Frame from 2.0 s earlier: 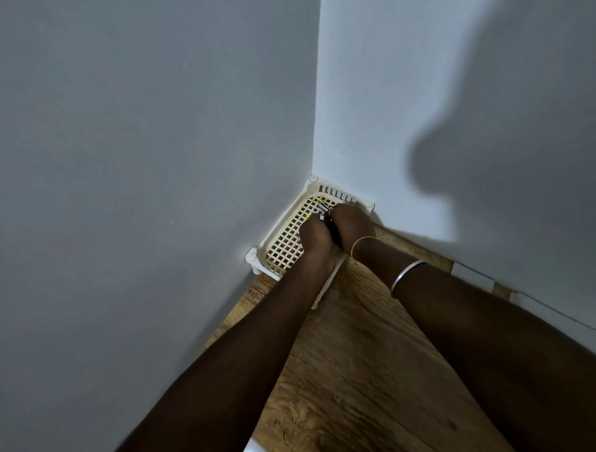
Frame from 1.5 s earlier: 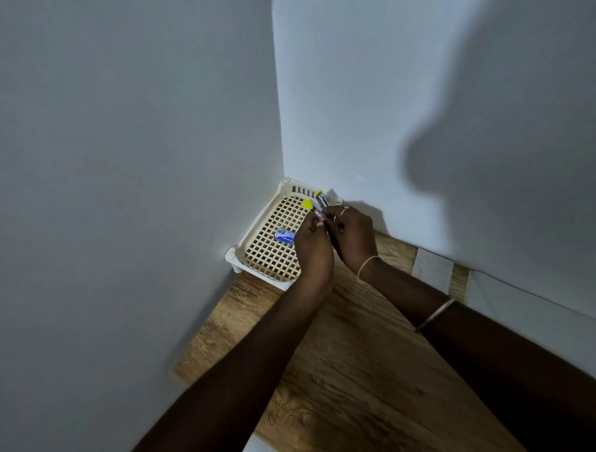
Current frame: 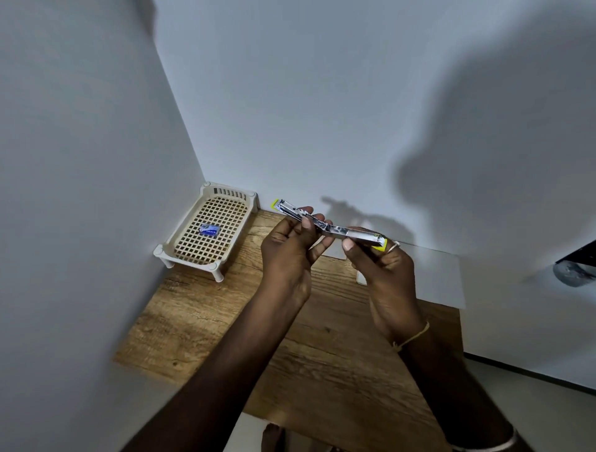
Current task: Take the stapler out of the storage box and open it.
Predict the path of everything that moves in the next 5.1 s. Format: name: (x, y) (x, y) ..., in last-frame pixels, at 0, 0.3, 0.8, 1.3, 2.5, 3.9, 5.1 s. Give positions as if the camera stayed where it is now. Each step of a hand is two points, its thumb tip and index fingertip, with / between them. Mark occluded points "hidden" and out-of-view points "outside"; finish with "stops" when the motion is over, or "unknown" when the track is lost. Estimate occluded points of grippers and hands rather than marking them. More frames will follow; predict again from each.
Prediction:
metal stapler with yellow tips: (330, 228) (325, 236) (323, 242) (327, 247) (338, 260) (330, 258) (334, 311)
left hand: (311, 221)/(314, 213) (308, 224)/(314, 216) (306, 234)/(315, 228) (312, 237)/(321, 231) (328, 247)/(335, 245) (314, 251)/(320, 241) (307, 312)/(302, 303)
right hand: (347, 241)/(349, 230) (340, 206)/(334, 198) (298, 206)/(283, 206) (315, 217)/(301, 218) (331, 247)/(327, 239) (337, 253)/(335, 247) (348, 321)/(351, 310)

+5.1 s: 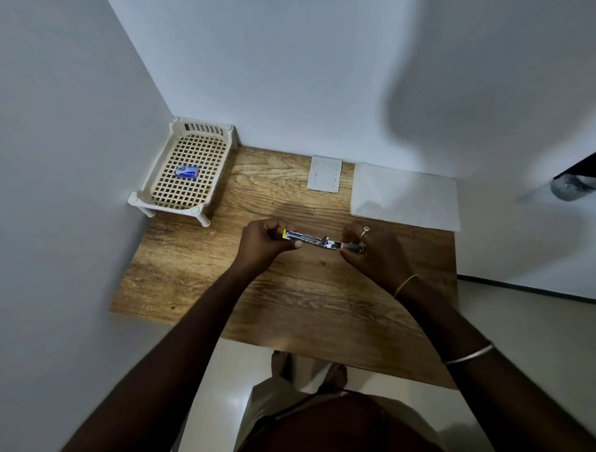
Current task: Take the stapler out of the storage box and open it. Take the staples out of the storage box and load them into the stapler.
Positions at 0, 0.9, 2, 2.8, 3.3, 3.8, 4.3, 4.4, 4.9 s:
metal stapler with yellow tips: (328, 243) (326, 262) stops
small blue staple box: (186, 171) (186, 171) (186, 171) (181, 168) (190, 172) (233, 165) (280, 196) (285, 198) (302, 199)
left hand: (300, 246)/(294, 237) (301, 263)/(299, 251) (277, 234)/(274, 225) (167, 176)/(169, 162) (172, 177)/(170, 159) (222, 173)/(211, 157) (276, 201)/(262, 192) (278, 203)/(267, 195) (294, 204)/(276, 192)
right hand: (343, 251)/(346, 240) (340, 270)/(344, 262) (327, 237)/(331, 232) (205, 175)/(205, 164) (198, 174)/(202, 160) (241, 173)/(247, 152) (292, 203)/(301, 182) (299, 207)/(306, 181) (326, 213)/(327, 194)

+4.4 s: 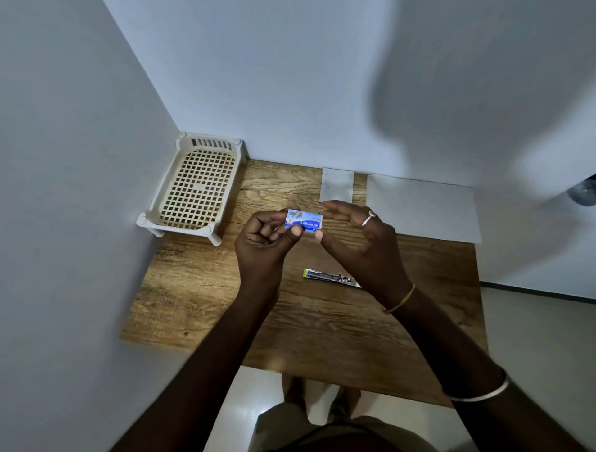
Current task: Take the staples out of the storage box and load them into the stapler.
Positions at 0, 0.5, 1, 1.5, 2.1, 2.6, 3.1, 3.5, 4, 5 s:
small blue staple box: (304, 221) (323, 223) (332, 226) (334, 233) (327, 238) (323, 241) (311, 258) (273, 284) (257, 292) (257, 291)
left hand: (299, 228)/(286, 219) (316, 229)/(297, 217) (330, 233)/(310, 207) (329, 239)/(312, 216) (318, 243)/(303, 222) (315, 247)/(304, 227) (314, 272)/(302, 254) (279, 294)/(266, 284) (263, 296)/(248, 296) (311, 273)/(311, 265)
right hand: (321, 232)/(328, 205) (350, 238)/(350, 218) (359, 239)/(358, 232) (363, 246)/(356, 236) (353, 257)/(353, 245) (351, 258)/(356, 252) (334, 252)/(336, 249) (281, 271)/(284, 270) (265, 283)/(265, 279) (342, 260)/(339, 254)

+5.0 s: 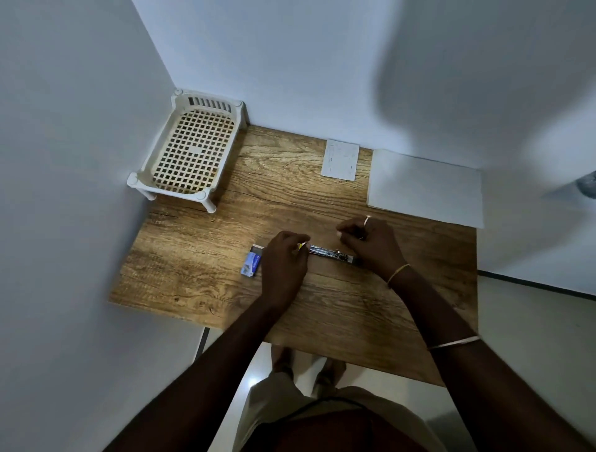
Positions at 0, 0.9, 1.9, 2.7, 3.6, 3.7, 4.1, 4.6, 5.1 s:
metal stapler with yellow tips: (339, 255) (323, 249) (313, 248) (314, 248) (316, 250) (318, 251) (326, 243) (356, 196) (381, 221)
left hand: (308, 247)/(308, 238) (303, 256)/(309, 233) (307, 263)/(306, 232) (306, 262)/(306, 233) (304, 259)/(307, 234) (305, 258)/(307, 233) (308, 243)/(308, 218) (338, 193)/(347, 185) (352, 192)/(363, 182)
right hand: (340, 234)/(338, 228) (325, 257)/(322, 244) (317, 247)/(313, 229) (321, 245)/(322, 239) (318, 264)/(325, 249) (324, 262)/(328, 250) (328, 245)/(328, 246) (349, 204)/(345, 200) (387, 172)/(376, 168)

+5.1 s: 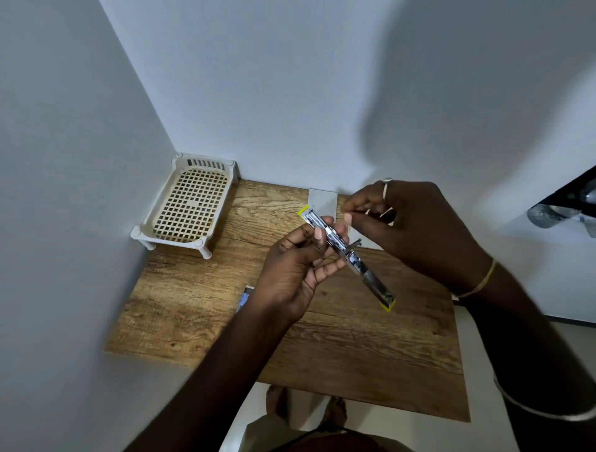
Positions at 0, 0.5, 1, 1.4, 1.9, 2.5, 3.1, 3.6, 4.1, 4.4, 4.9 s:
metal stapler with yellow tips: (346, 253) (344, 269) (345, 275) (344, 273) (346, 275) (345, 278) (343, 283) (349, 288) (351, 294) (358, 308) (355, 322)
left hand: (328, 233)/(336, 224) (333, 250)/(339, 247) (330, 251)/(340, 252) (330, 249)/(338, 249) (332, 253)/(337, 253) (331, 261)/(334, 257) (328, 264)/(336, 254) (333, 266)/(338, 263) (333, 269)/(341, 268) (340, 285)/(349, 288) (337, 298)/(345, 301)
right hand: (352, 216)/(343, 214) (338, 249)/(327, 245) (338, 256)/(333, 250) (336, 252)/(329, 243) (341, 253)/(332, 247) (360, 246)/(333, 258) (346, 256)/(338, 253) (339, 258)/(330, 254) (343, 263)/(327, 260) (343, 277)/(339, 285) (347, 288)/(346, 295)

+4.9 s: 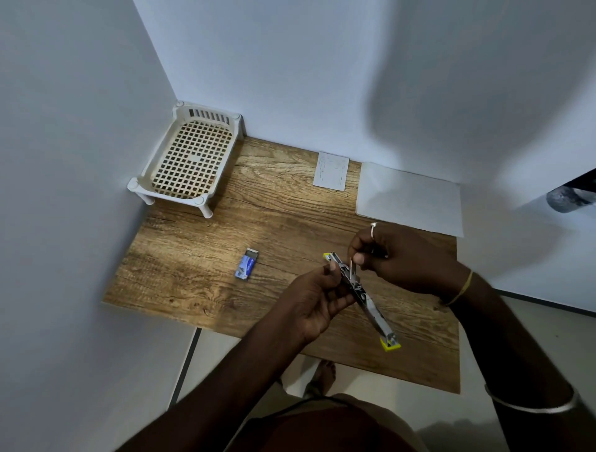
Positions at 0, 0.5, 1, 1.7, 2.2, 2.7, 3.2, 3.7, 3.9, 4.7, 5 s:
metal stapler with yellow tips: (359, 293) (362, 292) (362, 293) (356, 278) (351, 248) (346, 260) (348, 258) (339, 256) (334, 256) (339, 263) (338, 263)
left hand: (342, 267)/(351, 270) (347, 266)/(356, 263) (348, 264)/(357, 262) (341, 257)/(349, 250) (342, 247)/(351, 238) (350, 256)/(355, 254) (355, 258)/(356, 246) (347, 264)/(345, 249) (343, 269)/(340, 258) (334, 275)/(329, 247) (334, 275)/(328, 246)
right hand: (355, 257)/(353, 265) (352, 256)/(344, 264) (352, 260)/(342, 257) (368, 289)/(361, 264) (356, 264)/(353, 238) (349, 269)/(335, 243) (347, 267)/(339, 243) (340, 270)/(340, 256) (342, 272)/(346, 251) (344, 267)/(343, 246) (343, 268)/(342, 248)

